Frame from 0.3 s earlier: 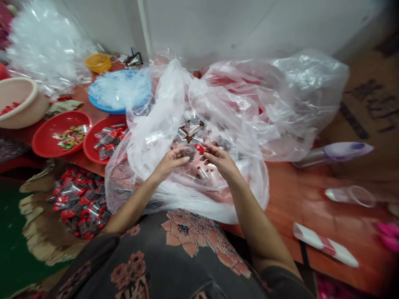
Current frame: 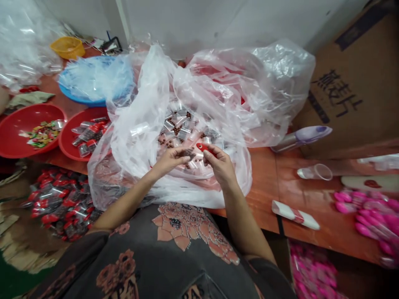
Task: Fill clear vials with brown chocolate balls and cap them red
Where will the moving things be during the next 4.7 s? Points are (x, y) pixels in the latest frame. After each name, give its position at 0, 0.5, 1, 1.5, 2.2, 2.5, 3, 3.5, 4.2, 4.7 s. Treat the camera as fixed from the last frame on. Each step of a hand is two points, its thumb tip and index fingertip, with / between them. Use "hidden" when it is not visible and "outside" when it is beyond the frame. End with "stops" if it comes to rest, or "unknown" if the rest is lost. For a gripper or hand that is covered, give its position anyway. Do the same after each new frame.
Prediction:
clear vial of chocolate balls: (188, 154) (189, 159) (190, 161) (191, 164) (181, 161) (186, 164) (187, 164) (187, 159) (184, 172) (174, 175)
red vial cap: (201, 147) (197, 155) (195, 155) (194, 158) (187, 157) (192, 161) (193, 162) (192, 156) (188, 164) (175, 167)
left hand: (191, 159)/(194, 151) (193, 164)/(197, 156) (195, 165)/(193, 159) (196, 168)/(193, 161) (189, 166)/(189, 158) (194, 171)/(195, 166) (196, 171)/(197, 164) (195, 166)/(196, 155) (188, 154)/(191, 166) (176, 157)/(181, 168)
right hand: (203, 151)/(198, 145) (200, 157)/(192, 155) (188, 170)/(194, 155) (187, 173)/(189, 155) (192, 147)/(191, 145) (193, 158)/(188, 157) (198, 163)/(190, 160) (209, 160)/(208, 157) (179, 177)/(187, 156) (169, 182)/(173, 162)

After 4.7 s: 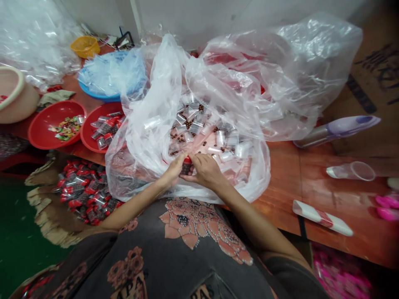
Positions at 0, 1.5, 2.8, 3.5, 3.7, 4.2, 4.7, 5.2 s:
clear vial of chocolate balls: hidden (182, 135) (185, 123) (201, 120) (196, 125) (204, 132) (192, 144) (194, 159)
handful of red caps: hidden hidden hidden hidden hidden (261, 78) (273, 89) (217, 134)
left hand: (189, 150)/(193, 162) (183, 127)/(187, 126) (183, 123)/(190, 117) (207, 124)/(207, 119) (204, 127)/(202, 123) (209, 138)/(208, 132) (196, 148)/(196, 144) (199, 164)/(201, 160)
right hand: (181, 175)/(185, 156) (198, 128)/(197, 127) (188, 127)/(187, 122) (208, 123)/(208, 117) (252, 112)/(249, 107) (249, 97)/(246, 93) (263, 86)/(266, 87) (215, 134)/(217, 125)

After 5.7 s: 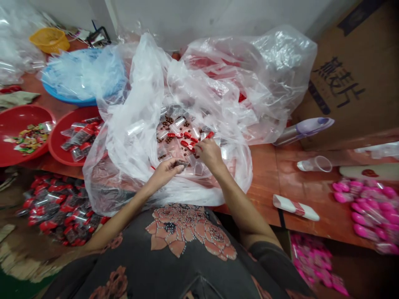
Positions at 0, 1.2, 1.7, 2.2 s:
clear vial of chocolate balls: (180, 164) (183, 162) (185, 165) (181, 173)
left hand: (184, 167)/(187, 163) (190, 167)/(193, 163) (187, 157)/(189, 163) (184, 153)/(195, 160)
right hand: (196, 146)/(195, 149) (191, 162)/(185, 156) (182, 172)/(188, 149) (183, 176)/(192, 152)

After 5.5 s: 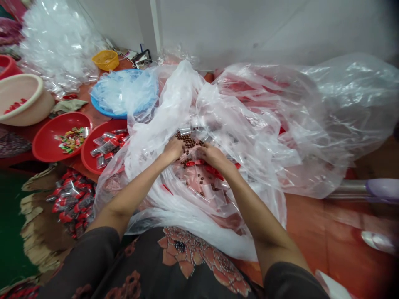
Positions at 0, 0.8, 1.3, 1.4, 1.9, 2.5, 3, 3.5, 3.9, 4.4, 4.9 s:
clear vial of chocolate balls: hidden (181, 152) (185, 142) (187, 143) (199, 150) (200, 172) (199, 176) (190, 173) (184, 173) (196, 184) (201, 193)
red vial cap: hidden hidden hidden hidden hidden hidden hidden (209, 170) (202, 161) (203, 182) (207, 190)
left hand: (181, 150)/(185, 148) (182, 143)/(188, 142) (181, 144)/(188, 136) (183, 145)/(189, 134) (201, 158)/(204, 148) (202, 183)/(207, 168) (199, 184)/(204, 171) (191, 180)/(194, 168) (188, 180)/(190, 169) (201, 193)/(205, 185) (206, 201)/(208, 196)
right hand: (199, 155)/(195, 150) (194, 144)/(192, 142) (189, 147)/(186, 139) (189, 148)/(187, 139) (197, 156)/(199, 146) (199, 184)/(211, 158) (199, 185)/(202, 166) (210, 171)/(205, 163) (200, 163)/(198, 159) (205, 187)/(202, 178) (211, 197)/(206, 190)

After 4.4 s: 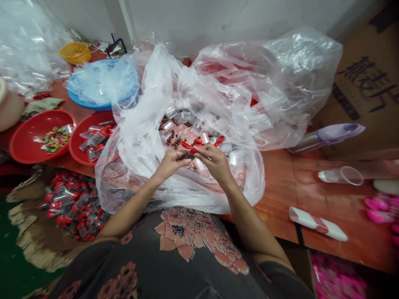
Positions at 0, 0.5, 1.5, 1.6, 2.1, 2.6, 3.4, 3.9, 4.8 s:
clear vial of chocolate balls: (187, 155) (192, 161) (200, 170) (200, 171) (195, 175) (190, 177) hidden hidden hidden
red vial cap: (193, 150) (196, 156) (201, 159) (201, 162) (196, 164) (191, 169) hidden hidden hidden
left hand: (192, 161)/(195, 155) (197, 166)/(199, 163) (190, 147)/(207, 159) (192, 146)/(209, 162) (197, 157)/(203, 166) (191, 158)/(193, 156) (43, 134)/(58, 134) (176, 143)/(180, 145) (184, 147)/(180, 149)
right hand: (195, 154)/(191, 147) (201, 160)/(196, 155) (194, 174)/(202, 155) (194, 176)/(200, 159) (190, 181)/(199, 157) (188, 183)/(192, 163) (194, 171)/(190, 164) (197, 150)/(194, 146) (184, 152)/(182, 140)

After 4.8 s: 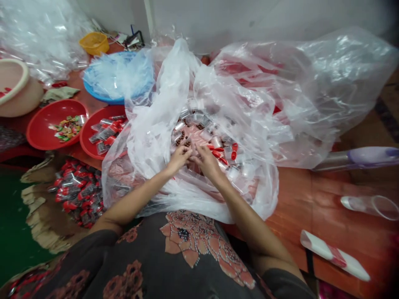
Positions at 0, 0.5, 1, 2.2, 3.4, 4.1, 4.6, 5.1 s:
clear vial of chocolate balls: (186, 149) (181, 155) (181, 153) hidden (202, 155) (210, 166) (202, 158) (207, 161)
left hand: (193, 150)/(189, 152) (185, 158)/(183, 148) (182, 154)/(186, 141) unknown
right hand: (193, 156)/(191, 143) (193, 139)/(186, 138) (194, 140)/(187, 137) (193, 140)/(188, 131) (199, 159)/(202, 150) (220, 166)/(222, 147) (219, 154)/(215, 152) (226, 154)/(223, 145)

